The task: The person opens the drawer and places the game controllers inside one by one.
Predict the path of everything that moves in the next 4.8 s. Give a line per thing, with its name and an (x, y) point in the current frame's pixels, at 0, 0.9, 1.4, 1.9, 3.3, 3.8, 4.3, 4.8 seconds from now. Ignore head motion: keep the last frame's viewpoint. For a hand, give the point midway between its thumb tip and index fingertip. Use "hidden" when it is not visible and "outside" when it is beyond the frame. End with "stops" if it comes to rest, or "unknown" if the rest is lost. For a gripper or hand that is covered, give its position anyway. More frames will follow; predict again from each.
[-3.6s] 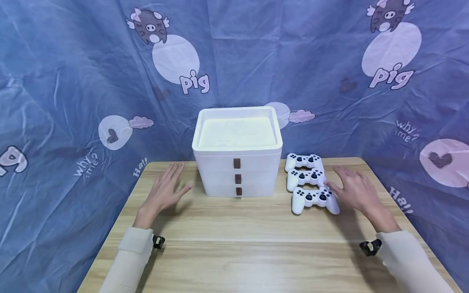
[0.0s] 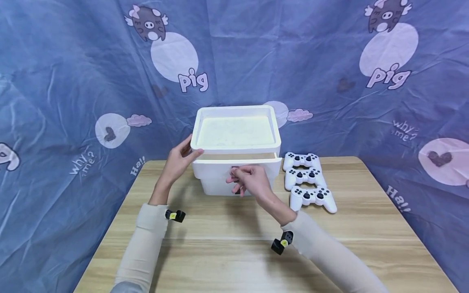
white plastic drawer with brown tab: (235, 171) (235, 187) (234, 197) stops
right hand: (235, 173) (235, 191) (233, 204) (234, 208) (305, 175) (316, 180) (315, 190) (313, 199)

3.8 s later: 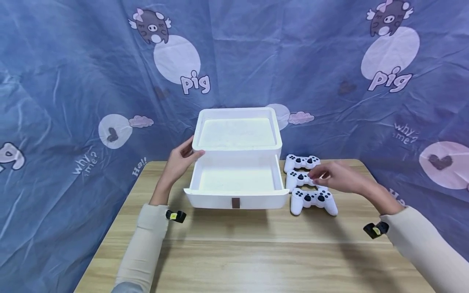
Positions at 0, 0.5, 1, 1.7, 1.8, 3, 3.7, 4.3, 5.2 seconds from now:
white game controller: (314, 199) (314, 199) (314, 199) (315, 199) (314, 199) (323, 182) (323, 169) (317, 158) (288, 154)
right hand: (317, 182) (316, 192) (314, 201) (313, 202) (313, 202) (322, 185) (322, 172) (314, 161) (286, 156)

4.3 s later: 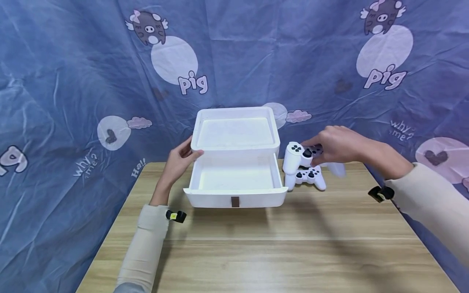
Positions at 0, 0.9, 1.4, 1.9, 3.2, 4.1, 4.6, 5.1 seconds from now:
white game controller: (314, 155) (285, 151) (267, 154) (248, 160) (236, 171) stops
right hand: (311, 159) (283, 154) (266, 158) (250, 167) (237, 176) (244, 168) (245, 196) (244, 211)

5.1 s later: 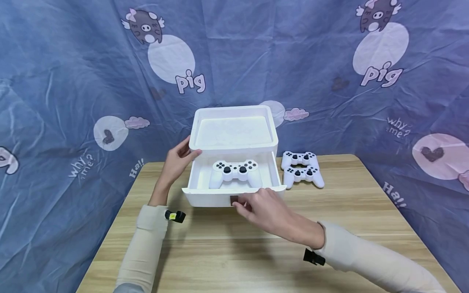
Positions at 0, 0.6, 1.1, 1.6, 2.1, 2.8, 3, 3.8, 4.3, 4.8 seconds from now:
white plastic drawer with brown tab: (234, 200) (234, 199) (234, 193) (235, 180) (234, 173) (234, 161) stops
right hand: (243, 209) (239, 210) (240, 201) (240, 188) (240, 179) (239, 166) (239, 166) (242, 182) (240, 184) (235, 180)

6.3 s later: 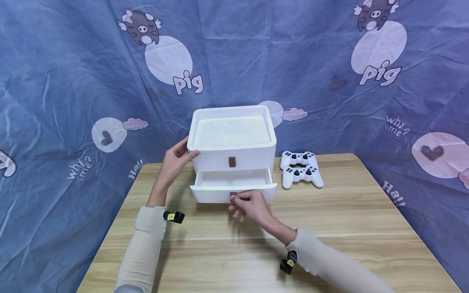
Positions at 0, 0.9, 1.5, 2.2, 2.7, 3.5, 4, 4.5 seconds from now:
white plastic drawer with brown tab: (233, 196) (233, 209) (233, 213) stops
right hand: (234, 202) (234, 218) (234, 222) (250, 213) (279, 182) (304, 160) (309, 165) (306, 173)

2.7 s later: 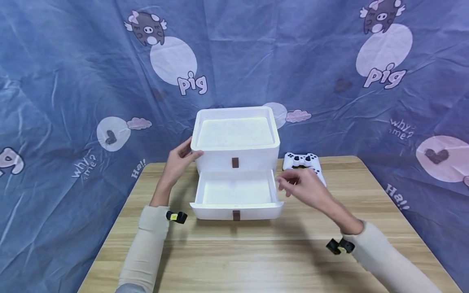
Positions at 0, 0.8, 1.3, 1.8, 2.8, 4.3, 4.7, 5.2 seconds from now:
white game controller: (305, 175) (305, 175) (305, 175) (305, 175) (307, 178) (313, 166) stops
right hand: (282, 184) (307, 161) (312, 167) (309, 175) (308, 180) (314, 167) (316, 165) (317, 170)

